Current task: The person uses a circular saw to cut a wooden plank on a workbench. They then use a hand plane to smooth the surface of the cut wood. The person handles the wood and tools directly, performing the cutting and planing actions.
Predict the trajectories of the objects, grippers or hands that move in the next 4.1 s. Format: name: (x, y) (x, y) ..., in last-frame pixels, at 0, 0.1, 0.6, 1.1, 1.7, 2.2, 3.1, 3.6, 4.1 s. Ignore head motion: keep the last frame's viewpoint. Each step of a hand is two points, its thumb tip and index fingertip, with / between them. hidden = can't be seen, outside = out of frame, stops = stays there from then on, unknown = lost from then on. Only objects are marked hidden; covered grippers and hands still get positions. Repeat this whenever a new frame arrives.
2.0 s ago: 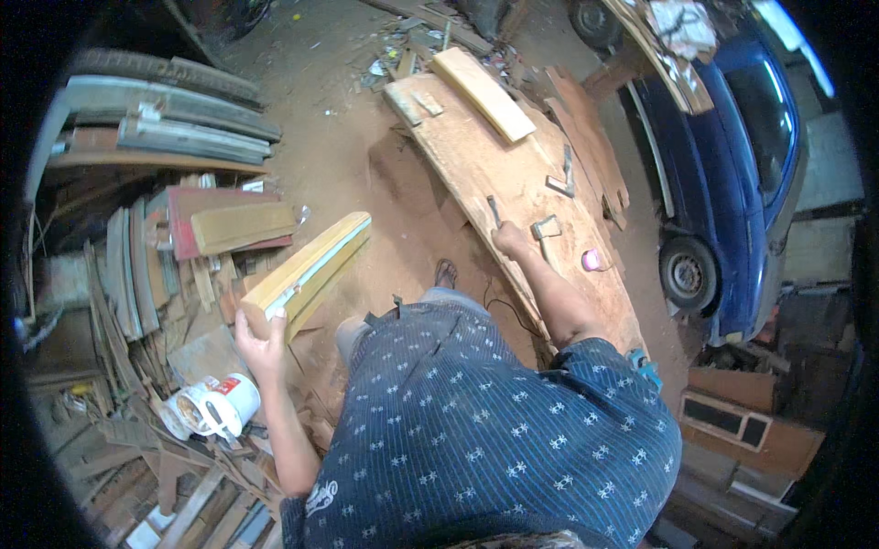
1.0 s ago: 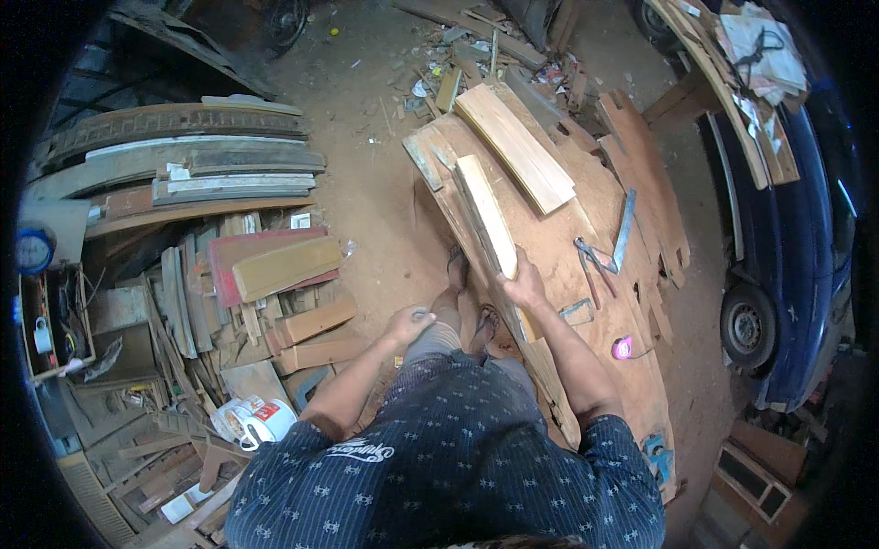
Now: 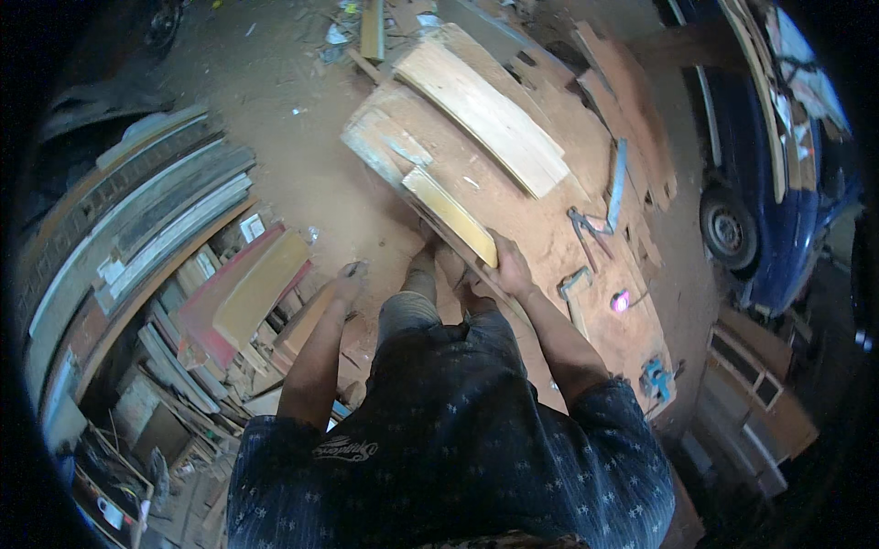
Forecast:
yellow-edged wooden plank: (450, 217) (449, 215) (471, 234) (471, 234) (471, 234) (468, 224) (465, 207) stops
teal circular saw: hidden hidden (621, 406) (618, 400) (619, 447) (616, 430) (580, 405) (560, 390) (551, 387)
hatchet with wooden handle: (575, 302) (575, 302) (575, 302) (575, 302) (607, 340) (618, 351) stops
left hand: (364, 261)/(367, 267) (367, 260)/(368, 268) (383, 251)/(380, 254) (533, 317)/(530, 304) (587, 338)/(587, 323) (504, 281)/(514, 249) (548, 318)/(529, 303) (521, 294)/(510, 293) (509, 291)/(502, 293)
right hand: (484, 263)/(492, 229) (482, 263)/(490, 229) (541, 312)/(558, 299) (592, 369)/(593, 369) (623, 449)/(629, 445) (606, 425)/(607, 417) (567, 383)/(573, 364) (549, 365)/(555, 350) (534, 361)/(542, 345)

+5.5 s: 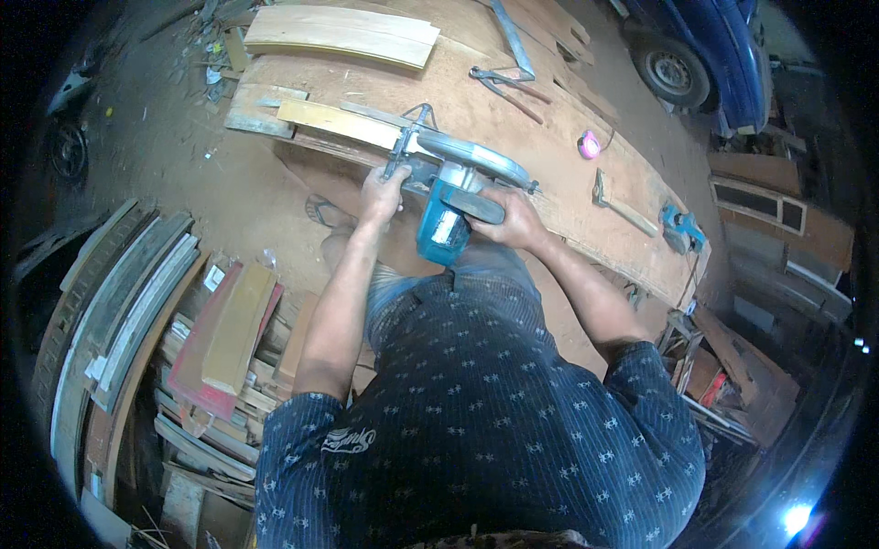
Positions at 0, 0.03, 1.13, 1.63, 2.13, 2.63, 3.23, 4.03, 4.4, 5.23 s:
yellow-edged wooden plank: (365, 130) (365, 130) (365, 130) (365, 130) (365, 130) (365, 130) (365, 130) (365, 130) (365, 130) (395, 139)
teal circular saw: (457, 189) (455, 190) (395, 170) (382, 161) (349, 157) (327, 148) (310, 145) (273, 133) (331, 145) (584, 337)
left hand: (407, 167)/(401, 175) (405, 166)/(399, 175) (345, 151)/(342, 162) (335, 146)/(331, 156) (311, 141)/(309, 150) (288, 137)/(289, 145) (271, 133)/(275, 141) (235, 123)/(238, 132) (268, 127)/(273, 137) (440, 164)/(457, 121)
right hand: (473, 225)/(475, 205) (471, 225)/(474, 205) (403, 208)/(407, 191) (394, 201)/(396, 181) (364, 193)/(367, 172) (334, 189)/(338, 163) (311, 181)/(318, 160) (261, 163)/(274, 148) (345, 216)/(352, 173) (575, 369)/(582, 353)

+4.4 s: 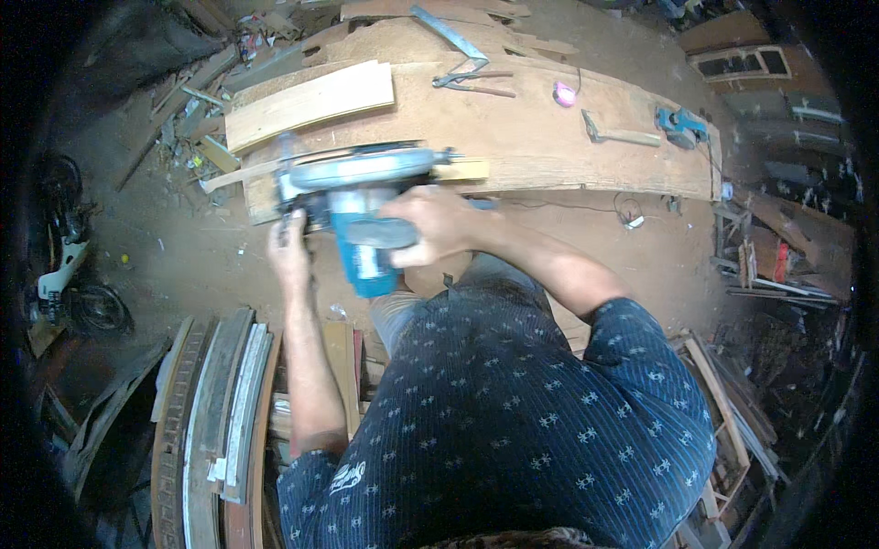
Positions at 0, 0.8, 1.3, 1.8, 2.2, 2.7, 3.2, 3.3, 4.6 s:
yellow-edged wooden plank: (461, 170) (455, 167) (530, 153) (447, 161) (405, 176) (393, 175) stops
teal circular saw: (357, 206) (633, 265) (630, 265) (616, 269) (598, 265) (567, 209) (541, 186) (539, 186) (502, 188)
left hand: (296, 213)/(303, 219) (449, 180)/(445, 140) (451, 174)/(456, 136) (361, 175)/(362, 161) (319, 196)/(313, 176) (500, 202)/(484, 202) (493, 180)/(477, 182) (490, 181)/(469, 180) (456, 187)/(455, 188)
right hand: (398, 257)/(386, 221) (637, 295)/(637, 279) (626, 297)/(633, 280) (615, 301)/(619, 290) (596, 298)/(608, 287) (585, 244)/(588, 228) (562, 207)/(559, 193) (561, 206)/(557, 192) (526, 213)/(521, 193)

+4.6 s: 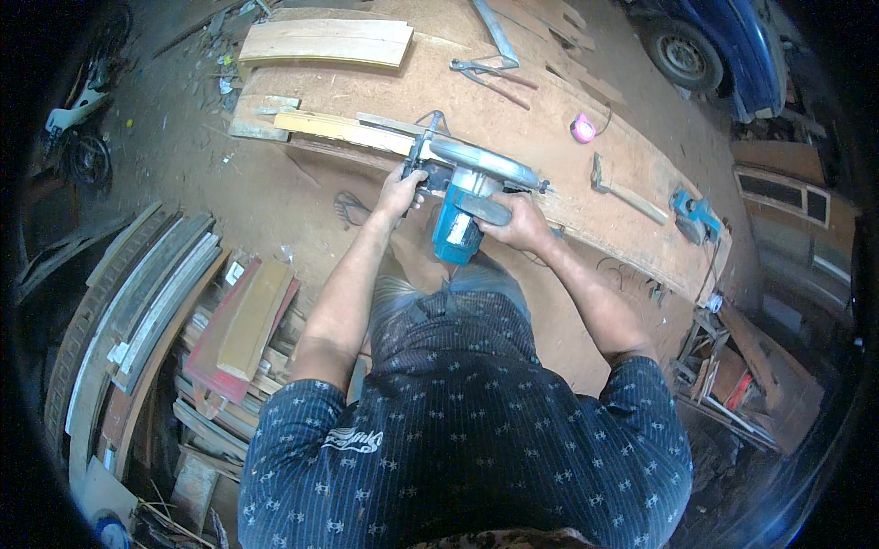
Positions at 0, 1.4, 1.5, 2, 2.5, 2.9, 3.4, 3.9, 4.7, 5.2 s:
teal circular saw: (468, 192) (390, 166) (380, 165) (342, 158) (309, 151) (280, 145) (260, 136) (255, 131) (267, 127) (678, 161)
left hand: (424, 172)/(424, 174) (364, 161)/(366, 162) (359, 159)/(361, 161) (339, 155)/(342, 156) (313, 152)/(317, 152) (299, 150)/(304, 151) (278, 145)/(286, 139) (270, 141)/(278, 139) (262, 147)/(269, 147) (418, 153)/(419, 165)
right hand: (480, 226)/(485, 205) (414, 214)/(418, 193) (408, 212)/(414, 193) (383, 207)/(387, 187) (348, 199)/(357, 186) (332, 202)/(341, 176) (300, 188)/(311, 168) (287, 181)/(301, 164) (302, 191)/(311, 161) (679, 167)/(665, 161)

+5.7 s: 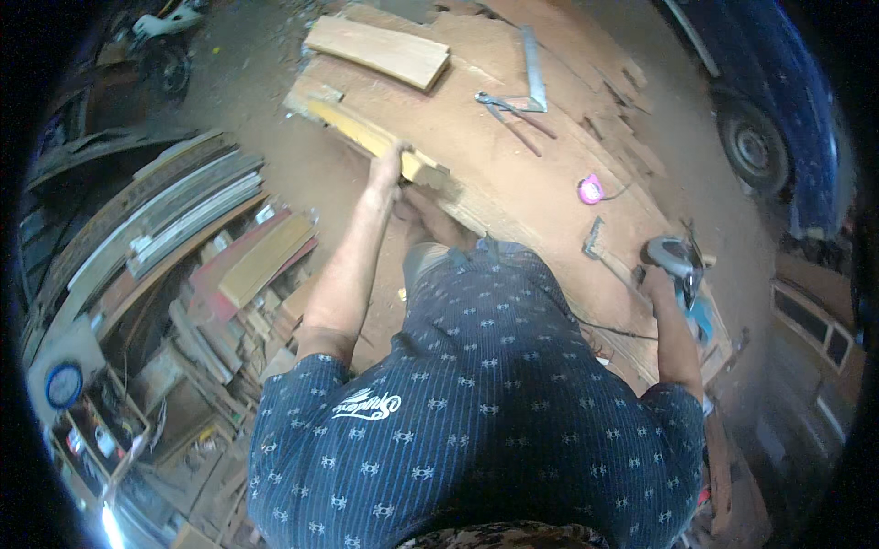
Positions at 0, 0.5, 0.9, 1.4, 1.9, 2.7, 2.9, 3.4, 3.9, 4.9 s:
yellow-edged wooden plank: (375, 141) (376, 152) (398, 176) (407, 171) (402, 217) (422, 168) (424, 167) (429, 169) (430, 172) (418, 184)
hatchet with wooden handle: (611, 261) (611, 261) (601, 255) (514, 228) (526, 226) (462, 215) (453, 210) (496, 223) (471, 220) (525, 187)
left hand: (406, 144)/(408, 147) (375, 155)/(381, 150) (416, 202)/(413, 187) (454, 203)/(434, 189) (539, 387)/(560, 378) (435, 167)/(397, 166) (440, 170)/(401, 167) (443, 171)/(408, 167) (443, 180)/(425, 176) (433, 190)/(402, 194)
right hand: (639, 280)/(642, 271) (623, 276)/(624, 272) (608, 261)/(612, 251) (517, 244)/(530, 227) (527, 238)/(537, 228) (483, 224)/(491, 213) (479, 226)/(486, 212) (508, 234)/(517, 231) (484, 239)/(497, 232) (530, 201)/(543, 195)

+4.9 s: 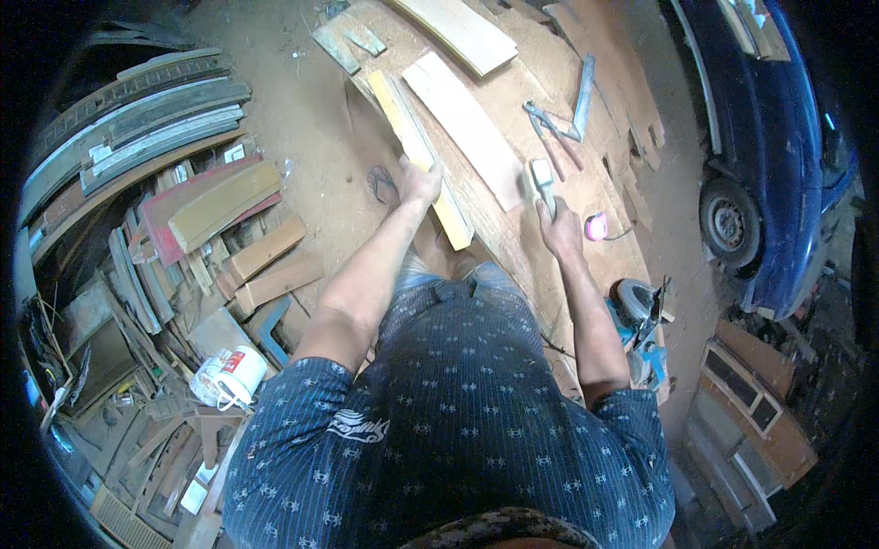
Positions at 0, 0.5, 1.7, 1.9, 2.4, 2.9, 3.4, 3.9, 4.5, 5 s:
yellow-edged wooden plank: (419, 155) (432, 160) (326, 73) (336, 61) (369, 42) (356, 29) (370, 67) (429, 112) (452, 108) (452, 108)
hatchet with wooden handle: (545, 189) (570, 232) stops
thin pale wooden offcut: (464, 128) (464, 128) (418, 53) outside outside outside outside hidden hidden hidden
left hand: (440, 164)/(404, 160) (427, 165)/(423, 152) (327, 87)/(331, 95) (327, 67)/(340, 79) (357, 57)/(374, 65) outside (346, 75)/(321, 19) (343, 42)/(354, 39) (466, 158)/(467, 164) (378, 145)/(374, 148)
right hand: (538, 204)/(548, 203) (504, 208)/(502, 198) (461, 109)/(489, 77) outside (395, 16)/(395, 40) (396, 100)/(410, 72) (396, 88)/(398, 63) (452, 126)/(476, 122) (653, 330)/(674, 314) (505, 345)/(536, 310)

